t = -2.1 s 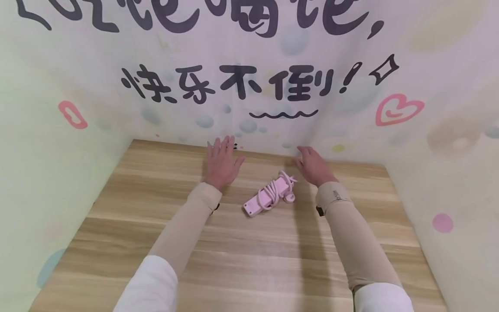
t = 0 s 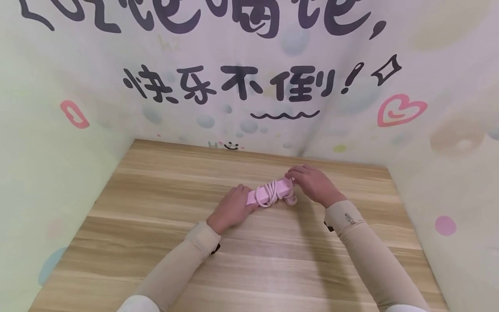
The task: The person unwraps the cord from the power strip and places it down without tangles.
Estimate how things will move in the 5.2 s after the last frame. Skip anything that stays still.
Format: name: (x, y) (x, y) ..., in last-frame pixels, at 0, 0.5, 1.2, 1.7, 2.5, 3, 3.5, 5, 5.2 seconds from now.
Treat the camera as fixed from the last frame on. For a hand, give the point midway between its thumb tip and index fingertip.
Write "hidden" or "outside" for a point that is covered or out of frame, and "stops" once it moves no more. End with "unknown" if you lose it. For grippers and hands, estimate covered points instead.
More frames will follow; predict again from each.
pink power strip with cord: (267, 194) (261, 192) (259, 178) (253, 171) (250, 167) (249, 172) (252, 177) (246, 171) (243, 170)
left hand: (253, 199) (249, 194) (240, 179) (236, 172) (232, 169) (231, 172) (233, 176) (227, 172) (225, 170)
right hand: (288, 180) (288, 181) (290, 172) (292, 172) (282, 184) (286, 185) (290, 176) (292, 169) (292, 178)

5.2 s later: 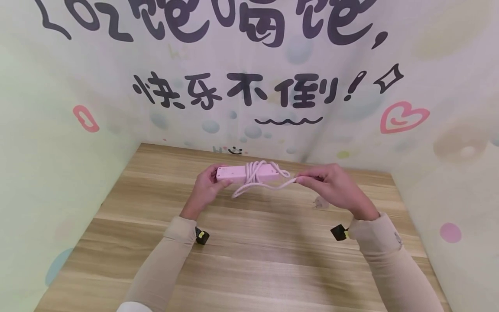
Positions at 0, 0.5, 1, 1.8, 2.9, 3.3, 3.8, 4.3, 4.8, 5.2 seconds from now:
right hand: (295, 182) (298, 189) (304, 187) (312, 186) (306, 192) (279, 189) (279, 194) (286, 178) (290, 170) (294, 168)

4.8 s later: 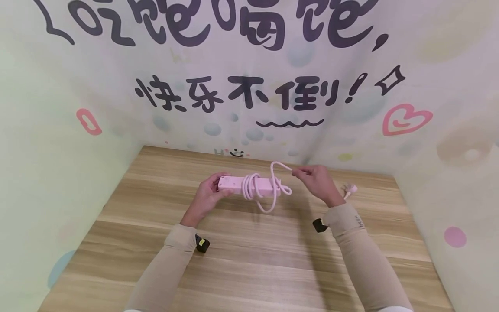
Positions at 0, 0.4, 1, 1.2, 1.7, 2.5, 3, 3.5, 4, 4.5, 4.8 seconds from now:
pink power strip with cord: (249, 185) (248, 183) (244, 179) (244, 178) (243, 178) (246, 181) (248, 184) (248, 186) (246, 184) (241, 178) (237, 177)
left hand: (231, 183) (229, 181) (225, 178) (224, 178) (223, 178) (227, 180) (229, 183) (230, 184) (228, 182) (223, 179) (219, 177)
right hand: (291, 172) (296, 171) (305, 183) (304, 187) (299, 198) (297, 180) (304, 168) (309, 155) (323, 149) (327, 166) (330, 176)

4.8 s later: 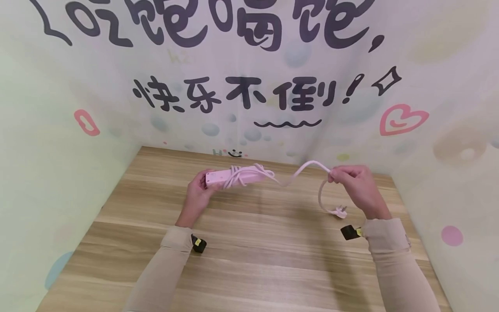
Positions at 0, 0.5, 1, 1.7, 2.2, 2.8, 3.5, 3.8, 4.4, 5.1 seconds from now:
pink power strip with cord: (235, 177) (233, 174) (231, 174) (232, 185) (237, 191) (236, 192) (236, 192) (236, 192) (238, 192) (236, 185)
left hand: (218, 178) (214, 176) (212, 176) (213, 185) (218, 189) (217, 190) (216, 189) (217, 188) (219, 188) (218, 183)
right hand: (327, 176) (335, 185) (325, 186) (321, 175) (335, 173) (289, 172) (267, 186) (271, 190) (272, 176) (280, 169)

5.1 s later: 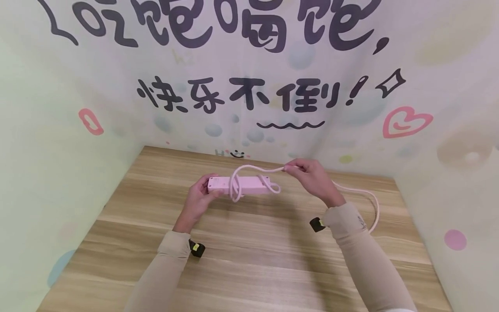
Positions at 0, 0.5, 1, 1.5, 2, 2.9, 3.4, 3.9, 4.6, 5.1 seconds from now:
pink power strip with cord: (239, 185) (235, 181) (233, 180) (235, 179) (241, 187) (246, 198) (239, 189) (236, 183) (230, 178) (230, 177)
left hand: (220, 183) (216, 182) (215, 181) (215, 180) (222, 185) (228, 192) (221, 186) (217, 182) (211, 179) (210, 178)
right hand: (283, 170) (283, 187) (279, 210) (278, 208) (280, 185) (291, 159) (294, 160) (292, 174) (289, 195) (286, 190)

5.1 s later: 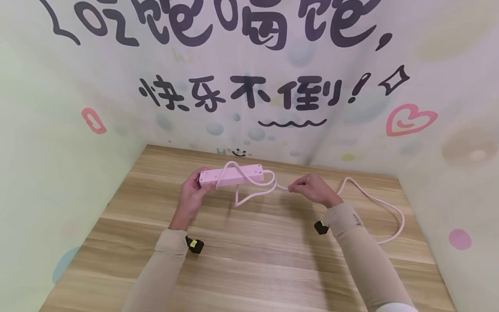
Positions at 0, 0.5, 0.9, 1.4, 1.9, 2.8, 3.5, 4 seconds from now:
right hand: (288, 189) (291, 185) (292, 181) (287, 163) (280, 182) (283, 170) (286, 176) (285, 199)

